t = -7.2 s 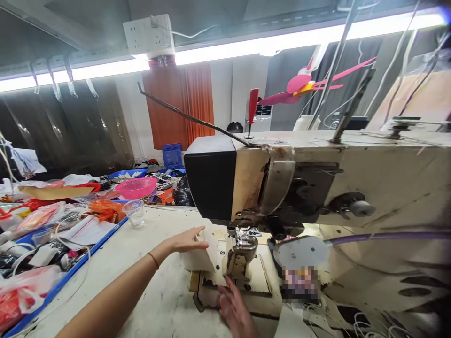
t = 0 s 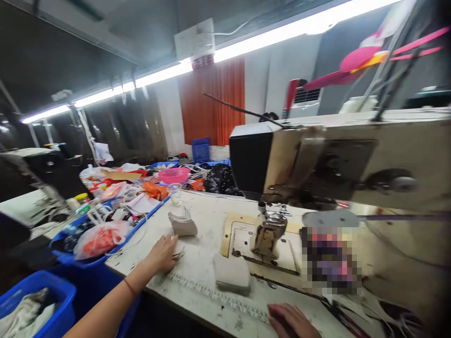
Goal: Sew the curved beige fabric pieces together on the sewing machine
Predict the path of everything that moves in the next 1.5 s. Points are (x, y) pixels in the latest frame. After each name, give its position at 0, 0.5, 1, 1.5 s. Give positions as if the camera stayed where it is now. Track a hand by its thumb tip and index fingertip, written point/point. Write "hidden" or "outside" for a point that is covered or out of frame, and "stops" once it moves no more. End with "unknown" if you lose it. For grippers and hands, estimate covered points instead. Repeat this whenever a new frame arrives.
stack of scalloped beige fabric pieces: (177, 250) (174, 249) (260, 295) (281, 288)
left hand: (173, 258)/(180, 236) (168, 250)/(172, 242) (239, 288)/(236, 261) (237, 282)/(237, 262)

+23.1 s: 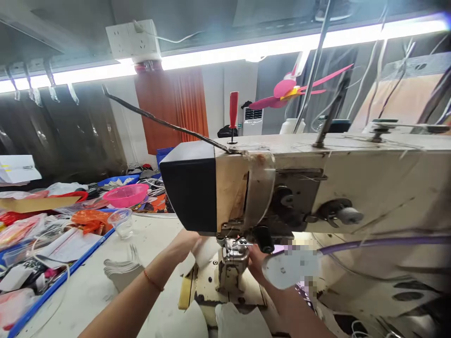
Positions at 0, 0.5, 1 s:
curved beige fabric piece: hidden (188, 246) (191, 257)

